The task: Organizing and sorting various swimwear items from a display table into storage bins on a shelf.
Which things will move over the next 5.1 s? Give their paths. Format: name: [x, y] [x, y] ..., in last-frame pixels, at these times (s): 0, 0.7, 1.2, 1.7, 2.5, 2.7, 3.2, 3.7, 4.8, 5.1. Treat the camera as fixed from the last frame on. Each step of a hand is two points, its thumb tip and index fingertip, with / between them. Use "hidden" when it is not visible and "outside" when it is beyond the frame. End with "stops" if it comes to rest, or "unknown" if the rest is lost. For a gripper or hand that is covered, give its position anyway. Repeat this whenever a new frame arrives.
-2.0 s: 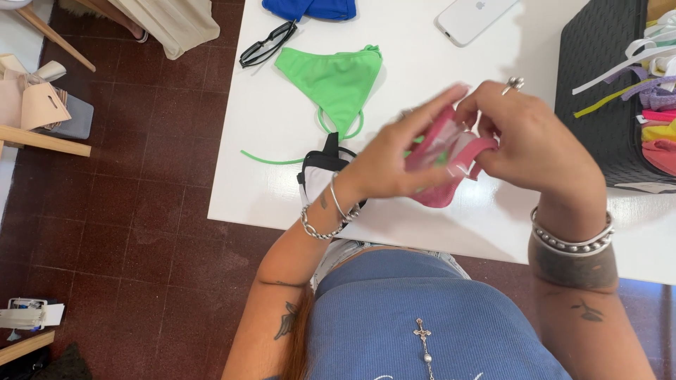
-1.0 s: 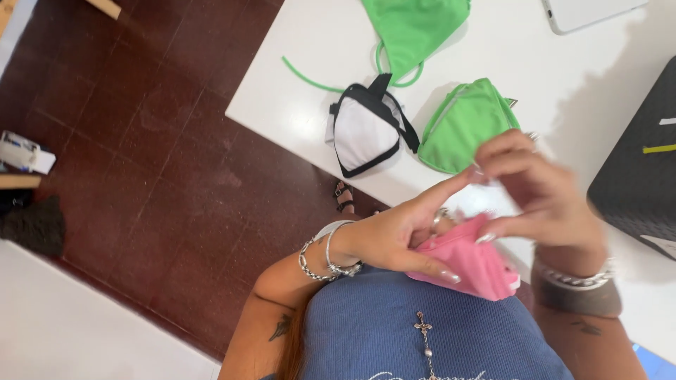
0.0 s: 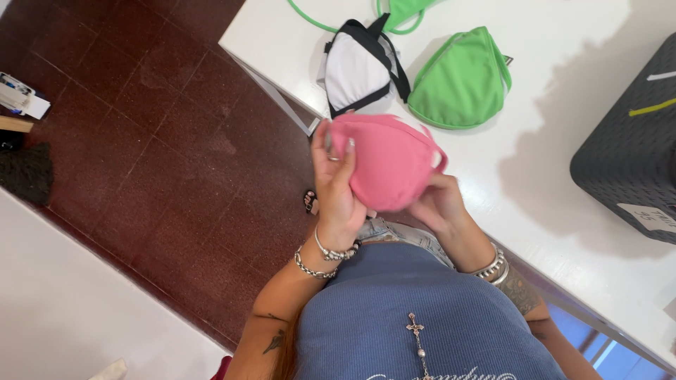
pink ribbed bikini top: [387, 161] [333, 193] [294, 202] [224, 207] [38, 177] outside outside outside outside outside
black and white bikini top: [359, 70] [359, 70] [356, 72] [257, 118] [35, 128] outside outside outside outside outside
left hand: [351, 145]/[328, 119] [334, 200]/[324, 142] [289, 198]/[288, 179] [212, 202]/[213, 188] [27, 152]/[24, 146] outside outside outside outside outside
right hand: [440, 165]/[401, 153] [327, 171]/[319, 160] [346, 79]/[379, 32] [252, 125]/[251, 95] [41, 134]/[36, 113] outside outside outside outside outside

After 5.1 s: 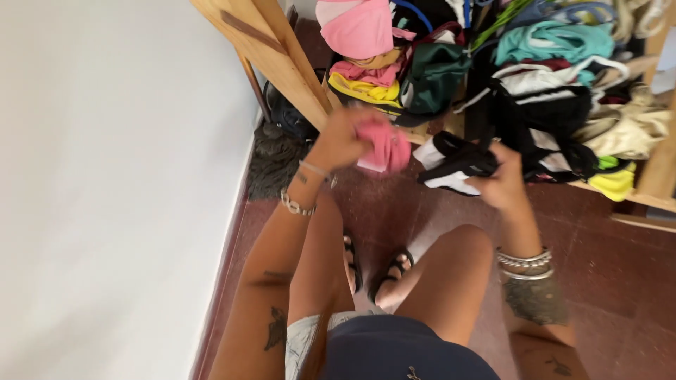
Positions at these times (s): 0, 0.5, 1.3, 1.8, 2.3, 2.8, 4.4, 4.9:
pink ribbed bikini top: [382, 146] [367, 192] [463, 189] [427, 175] [422, 173] [410, 190] [420, 195] [390, 207]
black and white bikini top: [456, 166] [416, 195] [518, 246] [473, 203] [490, 142] [480, 138] [465, 163] [465, 163]
left hand: [372, 140]/[391, 118] [364, 187]/[377, 178] [475, 169]/[484, 170] [449, 145]/[476, 125] [436, 147]/[445, 133] [425, 168]/[433, 157] [437, 175]/[436, 147] [410, 185]/[414, 166]
right hand: [459, 174]/[466, 148] [430, 210]/[430, 192] [513, 249]/[527, 241] [473, 204]/[483, 181] [491, 127]/[515, 114] [493, 146]/[495, 129] unknown

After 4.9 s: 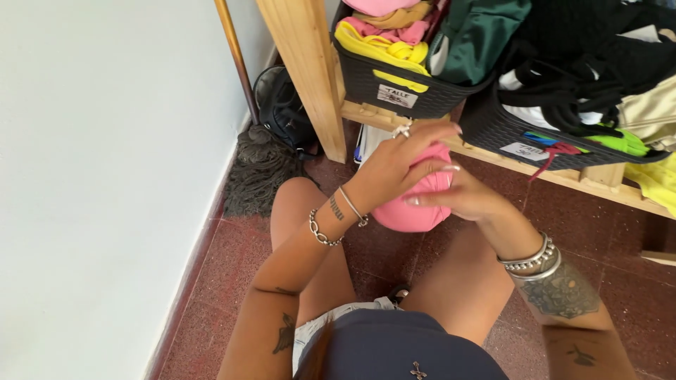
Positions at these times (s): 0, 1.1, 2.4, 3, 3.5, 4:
pink ribbed bikini top: [417, 195] [519, 120] [394, 12] [389, 39] [385, 38] [396, 46]
light pink bikini top: [380, 4] outside outside outside stops
tan bikini top: [399, 17] [425, 17] hidden [390, 21] [377, 9] [394, 16]
left hand: [449, 160]/[459, 128] [413, 55]/[402, 40] outside [405, 57]/[394, 46] [401, 59]/[389, 46] [398, 54]/[387, 31]
right hand: [406, 209]/[398, 182] [510, 130]/[530, 88] [385, 44]/[388, 37] [410, 11]/[389, 2] [391, 28]/[401, 17] outside

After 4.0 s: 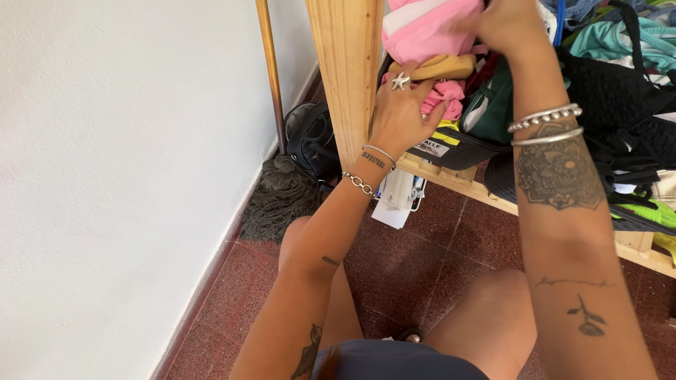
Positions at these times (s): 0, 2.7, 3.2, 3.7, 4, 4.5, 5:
light pink bikini top: [428, 28] [454, 49] [454, 72] [461, 81] [457, 83] [453, 79] [451, 84]
tan bikini top: [441, 68] [443, 73] [446, 97] [450, 102] [445, 102] [444, 97] [443, 103]
royal blue string bikini top: hidden [476, 4] [446, 17] [423, 27] [409, 48] [405, 47] [450, 54]
left hand: [442, 101]/[433, 79] [431, 109]/[435, 32] [433, 112]/[437, 73] [437, 113]/[445, 78] [442, 111]/[439, 79] [444, 103]/[431, 32] [446, 108]/[435, 64]
right hand: [428, 43]/[452, 39] [571, 44]/[584, 37] unknown

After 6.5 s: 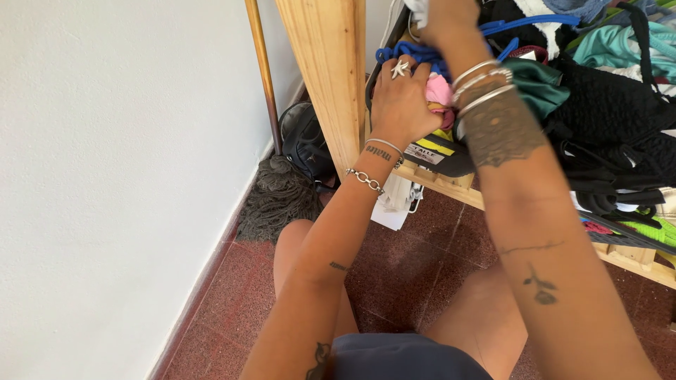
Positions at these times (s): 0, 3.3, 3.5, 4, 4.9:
tan bikini top: hidden [426, 106] [411, 107] stops
royal blue string bikini top: [417, 55] [463, 60] [447, 89] stops
white string bikini top: [418, 15] [431, 46] [431, 46] [431, 46] hidden
yellow bikini top: hidden [601, 79] [569, 147] [431, 242] [450, 237]
left hand: [438, 113]/[427, 75] [439, 108]/[431, 55] [435, 166]/[438, 137] [427, 259]/[423, 220] [427, 263]/[434, 228]
right hand: [411, 32]/[434, 11] outside/[673, 36] [617, 149]/[576, 119] [445, 255]/[432, 225] [447, 256]/[440, 217]

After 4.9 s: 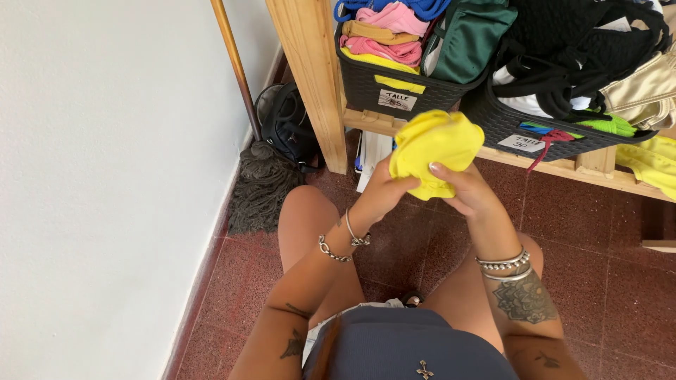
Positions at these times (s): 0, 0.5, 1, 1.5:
pink ribbed bikini top: [382, 50] [382, 50] [398, 36] [409, 2]
light pink bikini top: [393, 19] [393, 19] outside outside
tan bikini top: [378, 34] [378, 34] [402, 14] outside
yellow bikini top: [435, 152] [448, 153] [454, 138] [378, 50]
left hand: [418, 179]/[420, 149] [363, 61]/[380, 56] [376, 43]/[380, 34] outside
right hand: [435, 167]/[423, 139] [449, 164]/[448, 131] [456, 148]/[459, 117] [392, 53]/[388, 37]

